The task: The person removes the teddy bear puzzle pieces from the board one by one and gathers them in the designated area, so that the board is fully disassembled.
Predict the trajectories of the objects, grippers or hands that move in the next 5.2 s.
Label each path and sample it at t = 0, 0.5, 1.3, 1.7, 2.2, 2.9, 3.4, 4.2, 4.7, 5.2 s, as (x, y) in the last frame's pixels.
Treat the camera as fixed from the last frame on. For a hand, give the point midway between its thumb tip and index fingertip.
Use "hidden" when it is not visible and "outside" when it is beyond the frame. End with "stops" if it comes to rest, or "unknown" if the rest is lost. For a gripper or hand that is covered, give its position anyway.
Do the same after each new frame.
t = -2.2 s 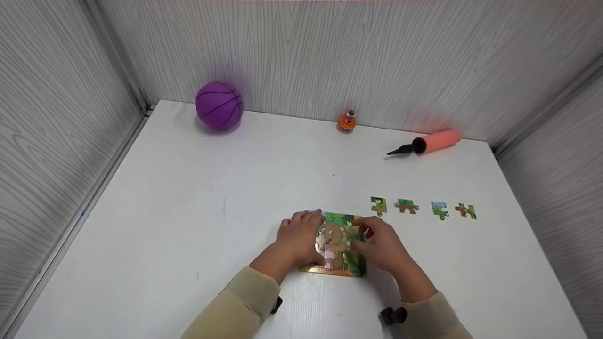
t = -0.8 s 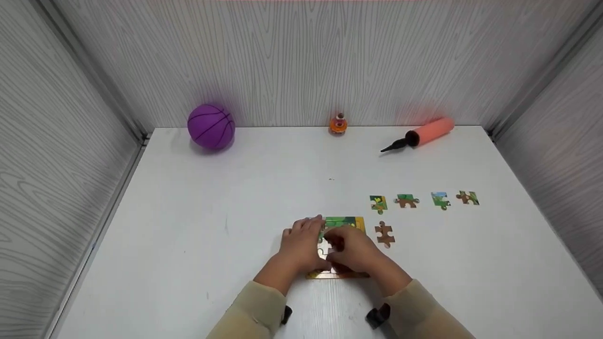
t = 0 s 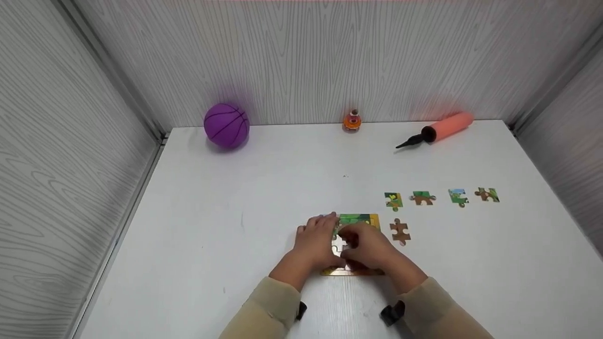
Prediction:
brown and yellow-green bear puzzle edge piece: (338, 244) (339, 244) (340, 242) (341, 242) (350, 237) (392, 224) (422, 219) (433, 230) stops
right hand: (336, 239) (336, 239) (336, 238) (338, 238) (352, 231) (389, 219) (424, 213) (436, 223) stops

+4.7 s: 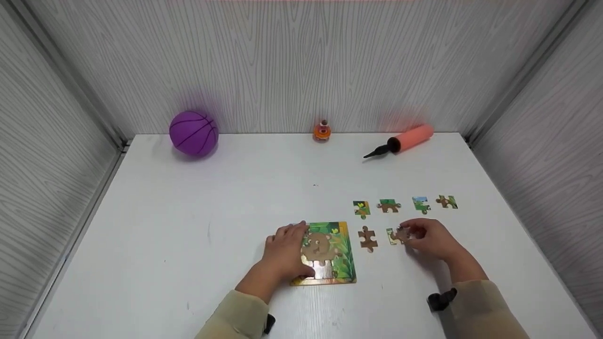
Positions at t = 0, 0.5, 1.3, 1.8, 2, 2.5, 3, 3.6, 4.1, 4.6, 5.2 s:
green leafy puzzle corner piece: (343, 267) (343, 267) (343, 267) (343, 267) (342, 268) (342, 268) (342, 268) (341, 267) (341, 267) (341, 267) (359, 257)
right hand: (399, 230) (398, 230) (363, 238) (340, 260) (340, 263) (340, 266) (341, 266) (342, 266) (341, 266) (342, 265) (360, 253)

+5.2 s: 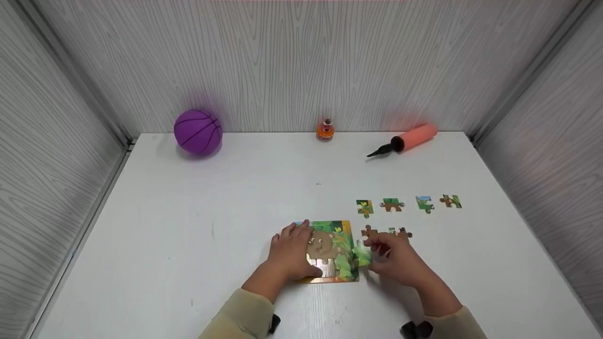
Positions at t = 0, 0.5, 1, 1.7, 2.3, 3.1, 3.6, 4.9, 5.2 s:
green leafy puzzle corner piece: (362, 255) (400, 231) (424, 225) (434, 231) stops
right hand: (363, 252) (399, 229) (423, 222) (433, 229) (433, 229) (401, 221) (357, 237) (327, 265) (327, 265)

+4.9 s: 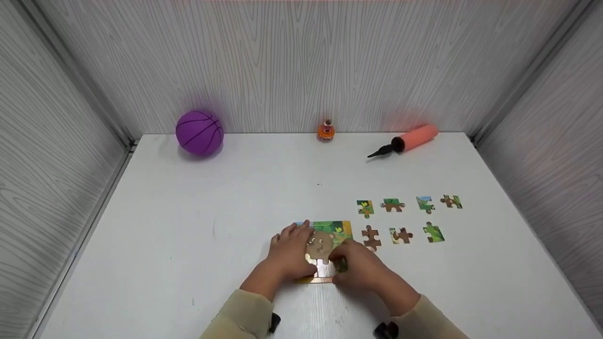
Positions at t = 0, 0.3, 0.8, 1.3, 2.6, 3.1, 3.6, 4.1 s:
pink and brown bear belly puzzle piece: (326, 268) (326, 269) (327, 268) (327, 268) (329, 266) (340, 257) (394, 233) (441, 223)
right hand: (327, 265) (327, 265) (327, 264) (327, 266) (329, 262) (342, 249) (391, 226) (440, 217)

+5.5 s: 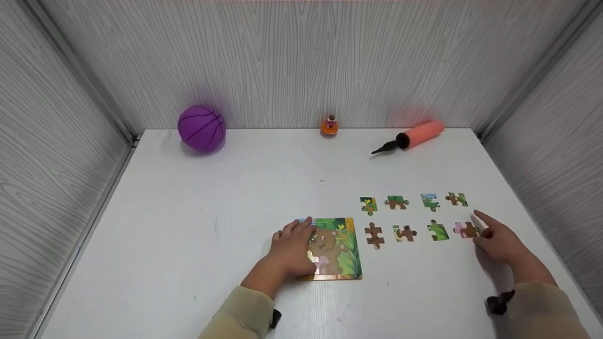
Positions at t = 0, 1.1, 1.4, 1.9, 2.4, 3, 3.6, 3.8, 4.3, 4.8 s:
yellow bear foot puzzle corner piece: (314, 264) (314, 264) (314, 264) (310, 264) (311, 265) (310, 264) (337, 263) (348, 262) (368, 258) (383, 264)
left hand: (314, 243) (303, 227) stops
right hand: (472, 221) (343, 241) (316, 259) (315, 262) (315, 263) (311, 262) (338, 259) (348, 258) (370, 255) (385, 262)

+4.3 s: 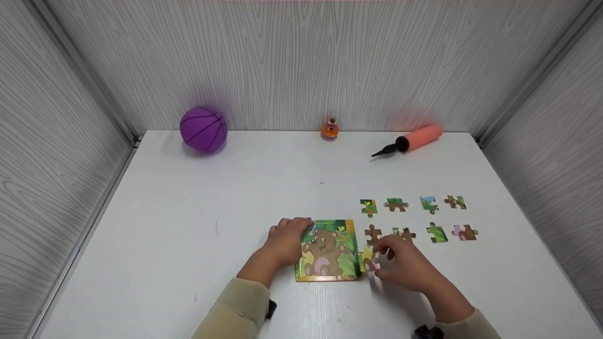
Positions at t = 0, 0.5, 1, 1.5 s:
yellow bear foot puzzle corner piece: (368, 260) (383, 266) stops
right hand: (370, 256) (385, 264) (383, 269) (383, 269)

